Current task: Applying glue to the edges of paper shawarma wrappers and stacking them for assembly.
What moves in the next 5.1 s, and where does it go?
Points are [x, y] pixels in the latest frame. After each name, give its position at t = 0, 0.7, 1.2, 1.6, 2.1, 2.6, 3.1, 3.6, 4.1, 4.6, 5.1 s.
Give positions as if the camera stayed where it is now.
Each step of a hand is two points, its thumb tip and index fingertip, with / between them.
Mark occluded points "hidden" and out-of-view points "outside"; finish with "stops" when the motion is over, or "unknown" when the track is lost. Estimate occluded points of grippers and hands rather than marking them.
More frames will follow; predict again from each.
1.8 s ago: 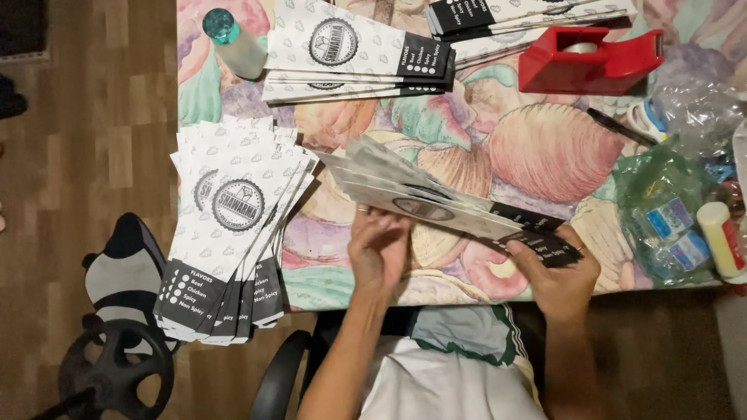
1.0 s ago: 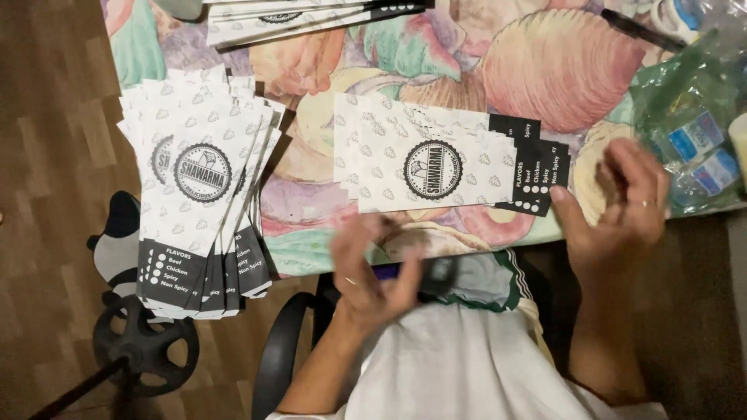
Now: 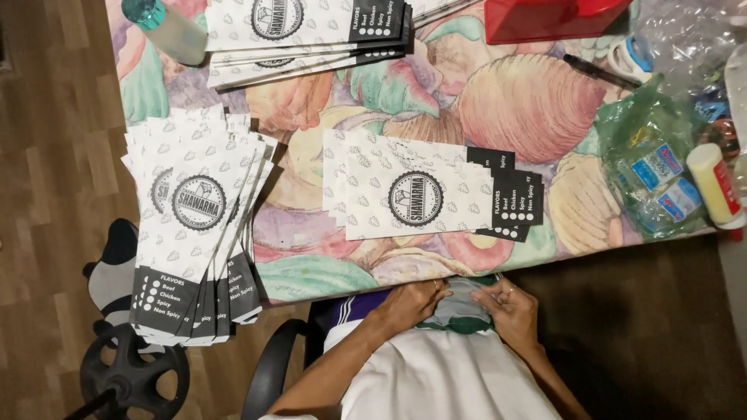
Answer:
bundle of shawarma wrappers: [432, 192] [417, 188] [429, 192] [431, 201] [424, 207] [432, 216] [438, 218] [439, 216] [435, 216] stops
left hand: [447, 293]/[441, 291] [432, 269]/[441, 199] [420, 234]/[434, 149] [425, 256]/[421, 157] [369, 214]/[310, 156] [386, 218]/[342, 160] [385, 215]/[349, 168] [377, 213]/[344, 169] [390, 214]/[356, 177] stops
right hand: [474, 293]/[483, 295] [466, 252]/[464, 152] [465, 245]/[475, 167] [480, 224]/[481, 200] [483, 234]/[502, 199] [525, 239]/[552, 192] [561, 218]/[560, 210] [544, 221]/[554, 209] [550, 220]/[553, 207] [575, 207]/[574, 197] [551, 219]/[551, 212]

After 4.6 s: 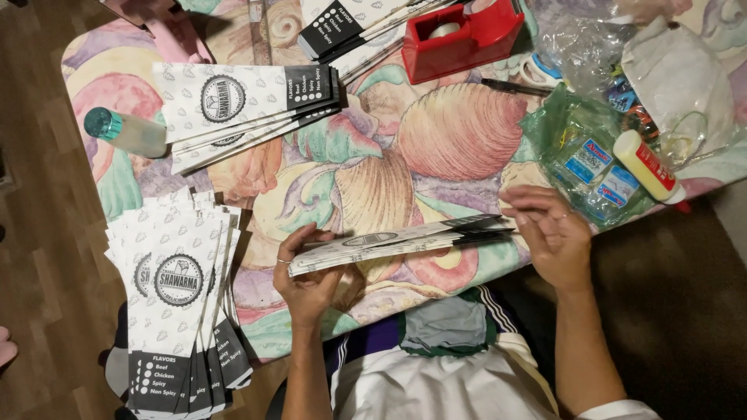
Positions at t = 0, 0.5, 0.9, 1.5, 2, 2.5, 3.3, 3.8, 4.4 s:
right hand: [516, 211]/[512, 202] [502, 225]/[498, 219] [499, 221]/[504, 221] [498, 231]/[505, 211] [502, 224]/[507, 218] [519, 228]/[515, 212] [505, 216]/[503, 214] [486, 254]/[490, 195] [472, 240]/[476, 212]

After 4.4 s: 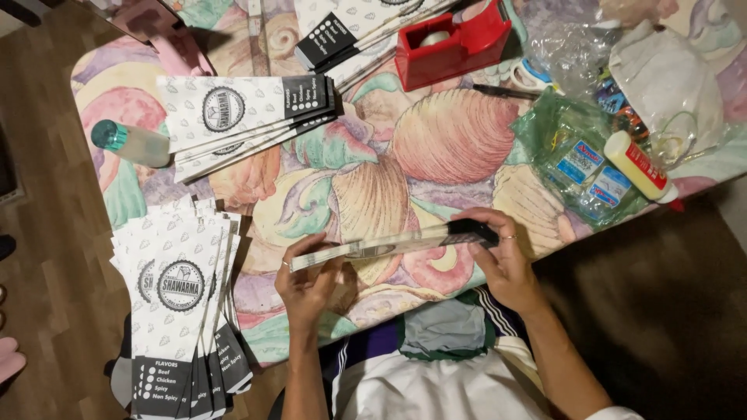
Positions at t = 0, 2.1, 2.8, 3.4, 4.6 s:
bundle of shawarma wrappers: [392, 244] [468, 306] [459, 282] [331, 303] [383, 241]
left hand: [344, 253]/[322, 233] [394, 347]/[383, 346] [374, 335]/[396, 313] [331, 281]/[332, 273] [328, 270]/[322, 251]
right hand: [468, 244]/[472, 217] [462, 161]/[465, 170] [555, 149]/[564, 161] [506, 228]/[504, 238] [454, 211]/[452, 201]

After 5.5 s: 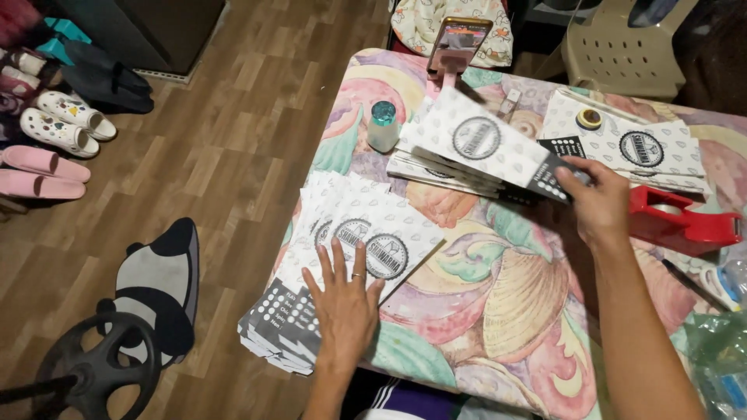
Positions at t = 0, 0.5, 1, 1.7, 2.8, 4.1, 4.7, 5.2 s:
bundle of shawarma wrappers: [493, 148] [478, 164] stops
white and black shawarma wrapper: [372, 271] [477, 287] [568, 297] [570, 302] [570, 303] [656, 323] stops
white and black shawarma wrapper: [340, 252] [442, 271] [442, 263] [450, 263] [450, 263] [542, 290] [600, 324] [583, 308]
white and black shawarma wrapper: hidden hidden hidden [462, 290] [462, 290] [492, 270] [432, 254] [452, 271]
left hand: [383, 277]/[359, 240] [473, 298]/[451, 263] [458, 302]/[452, 267] [567, 412]/[563, 398] [558, 399]/[569, 396] [487, 339]/[514, 308] [454, 309]/[454, 282] [549, 402]/[558, 394]
right hand: [555, 176]/[570, 161] [478, 346]/[463, 322] [568, 362]/[563, 333] [565, 416]/[571, 406] [592, 406]/[582, 393] [552, 401]/[560, 374] outside/[606, 406] outside/[587, 399]

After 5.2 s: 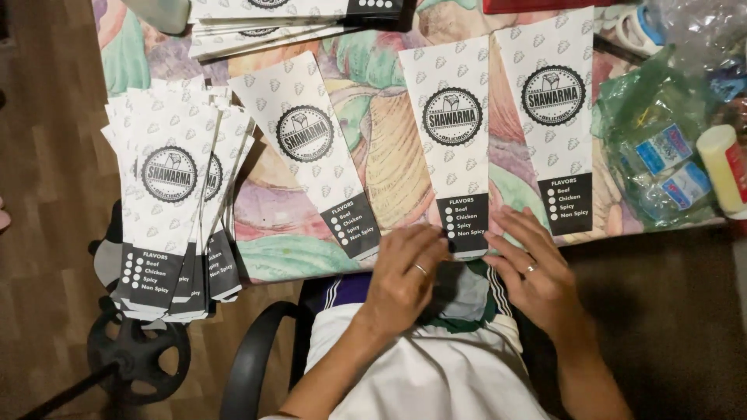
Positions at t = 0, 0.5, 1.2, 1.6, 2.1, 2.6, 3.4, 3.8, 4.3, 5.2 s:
white and black shawarma wrapper: [455, 138] [457, 137] [461, 137] [497, 135] [505, 131] [502, 131] [507, 130] stops
white and black shawarma wrapper: [313, 153] [313, 153] [313, 153] [313, 153] [313, 153] [359, 144] [446, 135] [453, 133] [454, 133] [461, 132]
left hand: [443, 251]/[448, 241] [468, 255]/[464, 249] [457, 247]/[468, 238] [489, 244]/[509, 222] [489, 246]/[506, 218] [427, 239]/[435, 207] [461, 238]/[462, 218] [466, 250]/[463, 235] [467, 245]/[461, 240] [461, 242]/[472, 217]
right hand: [479, 256]/[479, 234] [479, 254]/[476, 247] [503, 238]/[493, 238] [565, 228]/[570, 206] [567, 231]/[575, 213] [505, 242]/[509, 223] [507, 240]/[511, 220] [478, 255]/[479, 239] [476, 246]/[479, 240] [508, 239]/[509, 221]

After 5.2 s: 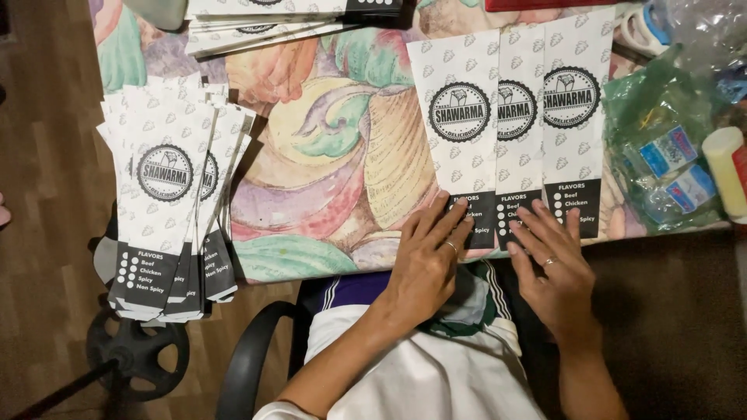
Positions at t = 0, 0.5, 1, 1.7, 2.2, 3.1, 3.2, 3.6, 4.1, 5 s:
white and black shawarma wrapper: [161, 194] [161, 194] [233, 181] [377, 142] [410, 141] [412, 142] [412, 141] [409, 144] stops
white and black shawarma wrapper: hidden hidden [163, 187] [163, 187] [163, 187] [163, 187] [163, 187] [163, 187] [195, 188] [366, 169]
left hand: [461, 245]/[472, 219] [431, 241]/[436, 213] [265, 220]/[217, 195] [411, 204]/[386, 174] [414, 225]/[405, 209] [426, 251]/[424, 245] [427, 249]/[426, 244] [378, 257]/[399, 235] [208, 254]/[177, 225] [368, 237]/[372, 203]
right hand: [508, 242]/[509, 224] [497, 240]/[496, 227] [481, 242]/[482, 231] [483, 245]/[482, 228] [473, 250]/[468, 238] [432, 251]/[436, 249] [431, 250]/[437, 248] [435, 251]/[434, 253] [437, 256]/[434, 254] [438, 257]/[433, 251]

